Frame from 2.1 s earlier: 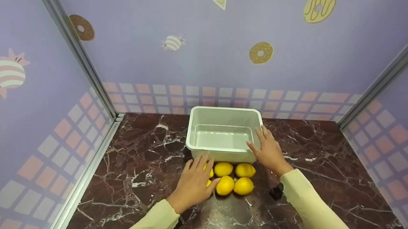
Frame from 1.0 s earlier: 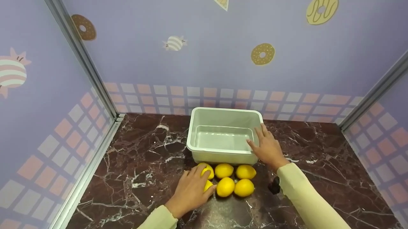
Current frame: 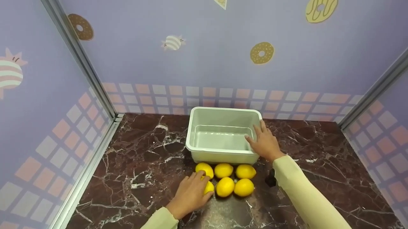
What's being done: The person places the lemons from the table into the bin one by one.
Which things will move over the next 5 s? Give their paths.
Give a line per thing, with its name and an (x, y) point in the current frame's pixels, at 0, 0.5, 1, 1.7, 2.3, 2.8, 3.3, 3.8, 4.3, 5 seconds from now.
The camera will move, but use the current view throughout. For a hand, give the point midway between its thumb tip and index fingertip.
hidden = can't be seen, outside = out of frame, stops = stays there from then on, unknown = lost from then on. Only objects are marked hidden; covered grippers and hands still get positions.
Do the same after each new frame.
left hand: (209, 182) (209, 183) (209, 185) (208, 187) stops

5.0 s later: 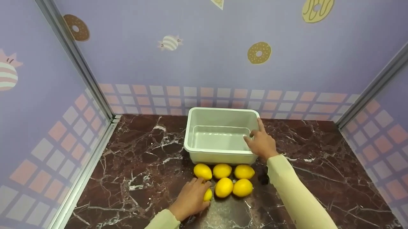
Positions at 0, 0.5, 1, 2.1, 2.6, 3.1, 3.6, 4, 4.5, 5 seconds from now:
yellow lemon: (204, 194) (206, 192) (205, 190) (207, 186) (208, 185) (210, 183) (212, 179) (214, 177) (217, 174) (220, 171)
left hand: (208, 190) (209, 187) (209, 185) (211, 183) (212, 181) (213, 179) (215, 177) (217, 175) (220, 173) (224, 170)

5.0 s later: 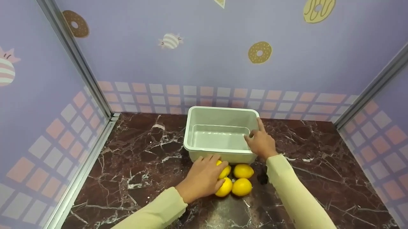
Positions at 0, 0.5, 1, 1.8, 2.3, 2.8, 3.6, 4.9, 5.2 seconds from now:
yellow lemon: (219, 170) (220, 163) (222, 160) (224, 153) (225, 149) (226, 145) (229, 140) (229, 133) (230, 131)
left hand: (224, 169) (223, 162) (226, 158) (228, 151) (229, 148) (229, 145) (232, 138) (233, 131) (233, 129)

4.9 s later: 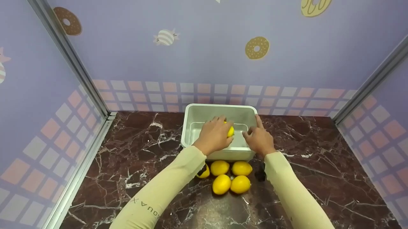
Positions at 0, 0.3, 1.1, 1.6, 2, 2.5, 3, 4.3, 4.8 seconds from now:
yellow lemon: (227, 130) (228, 128) (230, 127) (228, 126) (229, 125) (230, 125) (230, 126) (238, 136) (238, 136)

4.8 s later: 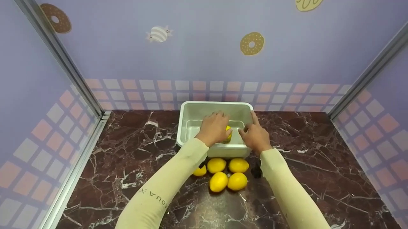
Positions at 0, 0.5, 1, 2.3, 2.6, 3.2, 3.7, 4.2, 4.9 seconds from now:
left hand: (228, 122) (227, 123) (227, 126) (230, 142) (228, 146) (230, 153) (230, 159) (230, 162) (227, 166)

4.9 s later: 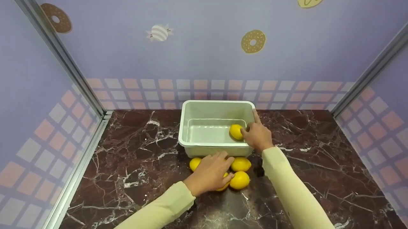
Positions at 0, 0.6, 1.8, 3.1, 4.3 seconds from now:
left hand: (229, 165) (235, 171) (244, 176) (242, 180) (243, 183)

